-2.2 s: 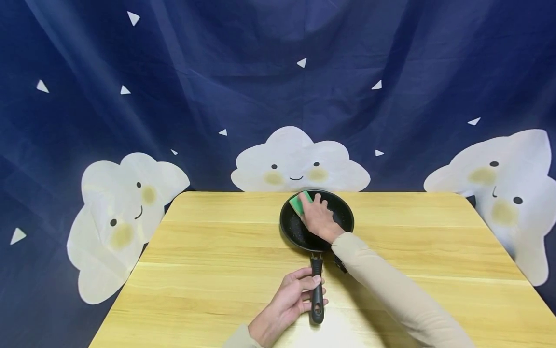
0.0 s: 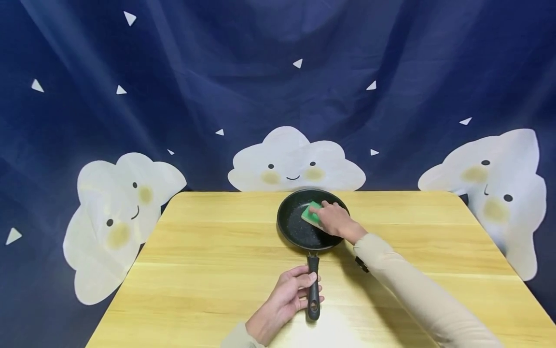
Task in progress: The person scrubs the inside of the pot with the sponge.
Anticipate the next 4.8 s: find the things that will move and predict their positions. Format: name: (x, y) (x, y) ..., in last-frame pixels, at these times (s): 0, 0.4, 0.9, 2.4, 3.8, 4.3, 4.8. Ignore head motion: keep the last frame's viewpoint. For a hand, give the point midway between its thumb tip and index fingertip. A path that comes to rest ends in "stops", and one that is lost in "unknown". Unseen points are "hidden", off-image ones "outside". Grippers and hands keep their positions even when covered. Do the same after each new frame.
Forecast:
green and yellow sponge: (314, 215) (313, 218) (312, 222) (308, 230) (296, 229) (292, 227) (289, 220)
right hand: (314, 218) (313, 223) (310, 228) (303, 229) (290, 226) (284, 221) (284, 212)

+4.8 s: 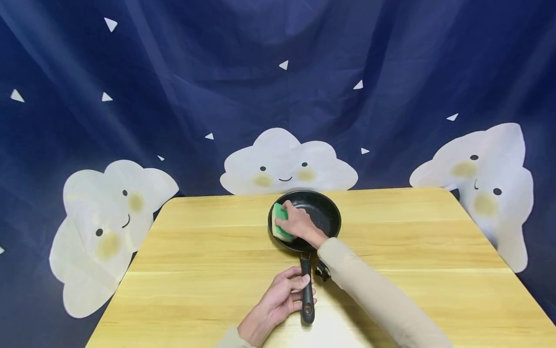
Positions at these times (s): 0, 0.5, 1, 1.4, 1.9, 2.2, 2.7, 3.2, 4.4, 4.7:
green and yellow sponge: (282, 222) (285, 215) (291, 210) (295, 206) (300, 205) (305, 205) (310, 210) (312, 216) (311, 224) (310, 226)
right hand: (277, 214) (281, 208) (287, 209) (292, 211) (301, 210) (305, 211) (311, 216) (313, 220) (311, 229) (311, 232)

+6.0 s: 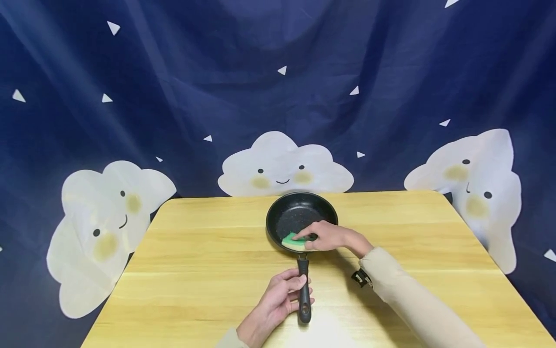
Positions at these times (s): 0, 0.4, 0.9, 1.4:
green and yellow sponge: (296, 243) (301, 246) (313, 246) (340, 232)
right hand: (297, 244) (302, 248) (314, 248) (339, 233)

